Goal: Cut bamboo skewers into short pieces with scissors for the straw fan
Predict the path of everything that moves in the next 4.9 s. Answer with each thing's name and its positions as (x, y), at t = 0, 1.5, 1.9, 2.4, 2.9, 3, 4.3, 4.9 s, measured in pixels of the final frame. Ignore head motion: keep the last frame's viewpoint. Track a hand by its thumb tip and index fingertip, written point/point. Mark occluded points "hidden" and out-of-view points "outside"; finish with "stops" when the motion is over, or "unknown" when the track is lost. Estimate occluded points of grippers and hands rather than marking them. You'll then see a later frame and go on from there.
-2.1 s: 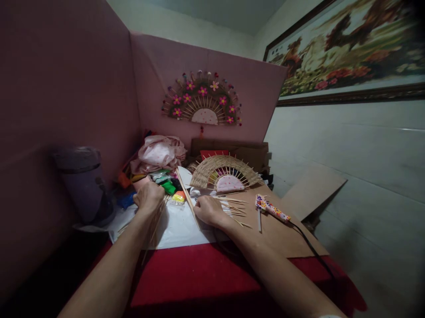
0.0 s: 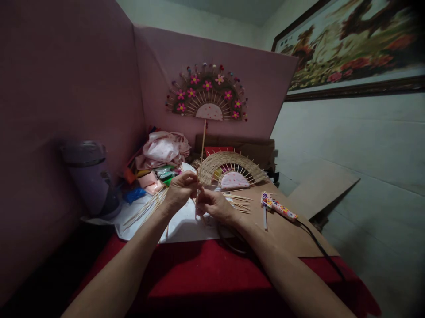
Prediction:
gold-handled scissors: (227, 240) (227, 240) (227, 240) (227, 240) (227, 240) (227, 240) (236, 213) (246, 208)
bamboo skewer: (201, 172) (199, 173) (197, 172) (195, 170) (196, 172) (197, 172) (196, 173) (203, 183)
left hand: (205, 184)/(197, 184) (203, 178)/(205, 181) (203, 177)/(202, 183) (202, 177)/(199, 186) (202, 176)/(204, 181) (202, 176)/(203, 181) (202, 177)/(200, 184) (207, 182)/(206, 192)
right hand: (199, 207)/(198, 205) (196, 212)/(196, 213) (196, 212)/(195, 213) (196, 212)/(196, 214) (196, 212)/(196, 213) (196, 212)/(196, 214) (234, 225)/(224, 208) (236, 220)/(235, 204)

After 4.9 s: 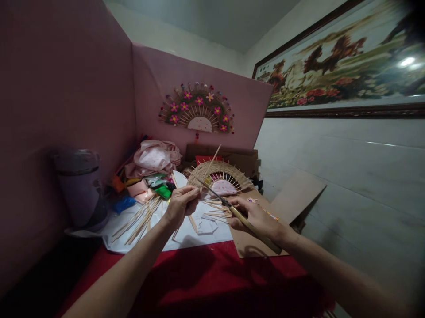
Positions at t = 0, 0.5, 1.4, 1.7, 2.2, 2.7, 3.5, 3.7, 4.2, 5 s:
gold-handled scissors: (235, 212) (231, 210) (224, 206) (224, 206) (223, 208) (222, 207) (225, 211) (225, 213) (223, 216) (212, 231)
right hand: (227, 224)/(226, 210) (222, 221)/(221, 209) (215, 216)/(216, 206) (215, 215)/(215, 205) (211, 217)/(214, 211) (213, 219)/(212, 207) (216, 222)/(214, 209) (215, 221)/(215, 216) (211, 224)/(214, 217) (215, 232)/(217, 233)

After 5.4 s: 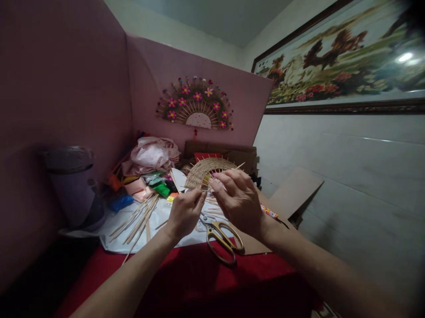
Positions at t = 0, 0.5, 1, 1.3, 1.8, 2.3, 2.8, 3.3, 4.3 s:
gold-handled scissors: (216, 231) (216, 231) (216, 231) (216, 231) (216, 231) (216, 231) (213, 231) (236, 217) (226, 207)
bamboo skewer: (205, 191) (205, 194) (204, 197) (204, 196) (202, 197) (205, 194) (201, 192) (195, 188) (197, 187)
left hand: (206, 194)/(202, 206) (205, 196)/(200, 207) (201, 199)/(198, 208) (203, 198)/(198, 208) (201, 198)/(196, 208) (208, 194)/(203, 206) (205, 190)/(203, 199) (199, 184)/(198, 192) (204, 187)/(205, 194)
right hand: (217, 191)/(211, 184) (211, 194)/(214, 196) (212, 199)/(213, 202) (210, 195)/(214, 200) (208, 197)/(211, 199) (212, 189)/(210, 193) (221, 239)/(220, 232) (226, 219)/(227, 222) (214, 214)/(215, 204)

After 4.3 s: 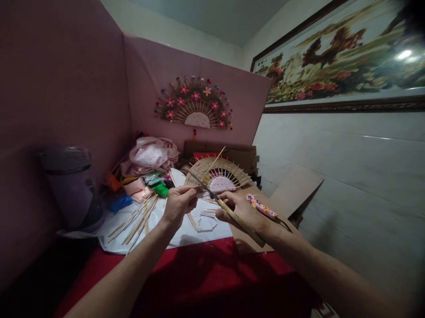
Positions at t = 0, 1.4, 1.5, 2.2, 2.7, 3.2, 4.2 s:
gold-handled scissors: (224, 207) (221, 207) (221, 206) (222, 210) (223, 209) (211, 228) (220, 234)
bamboo skewer: (195, 187) (195, 188) (195, 188) (195, 191) (187, 190) (191, 187) (205, 193)
left hand: (202, 187)/(203, 194) (198, 186)/(198, 198) (199, 187)/(200, 195) (195, 190)/(196, 199) (191, 185)/(192, 191) (197, 183)/(197, 192) (205, 195)/(204, 202)
right hand: (212, 213)/(214, 204) (208, 214)/(212, 209) (210, 212)/(212, 209) (209, 221)/(216, 210) (212, 217)/(214, 210) (215, 229)/(216, 228) (213, 192)/(215, 196)

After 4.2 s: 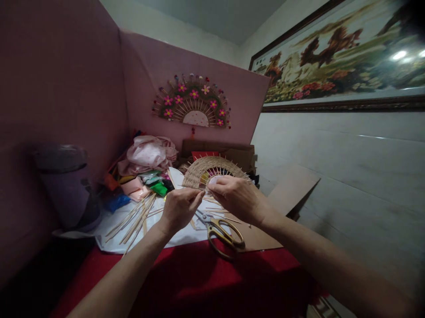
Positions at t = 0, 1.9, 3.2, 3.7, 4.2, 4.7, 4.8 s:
bamboo skewer: (204, 192) (179, 207) (186, 200) (174, 216) (164, 231) stops
left hand: (203, 194)/(203, 201) (190, 178)/(192, 181) (190, 185)/(187, 187) unknown
right hand: (211, 191)/(213, 195) (213, 194)/(211, 197) (191, 214)/(185, 214) (193, 212)/(187, 210) (195, 211)/(190, 212) (191, 216)/(193, 216) (193, 214)/(193, 216)

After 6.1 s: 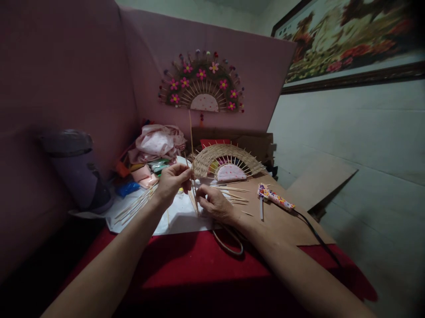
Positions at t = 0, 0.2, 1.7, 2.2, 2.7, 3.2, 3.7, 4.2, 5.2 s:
gold-handled scissors: (224, 236) (224, 236) (224, 236) (224, 236) (224, 236) (224, 236) (219, 216) (257, 209) (232, 199)
bamboo skewer: (193, 163) (197, 162) (199, 162) (198, 162) (196, 163) (192, 163) (195, 162) (196, 174) (200, 181)
left hand: (196, 170)/(192, 176) (201, 176)/(197, 178) (201, 179)/(199, 181) (200, 171)/(206, 175) (200, 170)/(202, 178) (199, 170)/(196, 179) (201, 171)/(197, 181) (202, 172)/(196, 183) (205, 182)/(202, 191)
right hand: (201, 199)/(199, 201) (198, 198)/(196, 198) (193, 206)/(192, 208) (193, 205)/(192, 210) (194, 205)/(193, 210) (201, 198)/(203, 203) (226, 226)/(220, 213) (246, 213)/(244, 206) (220, 208)/(222, 196)

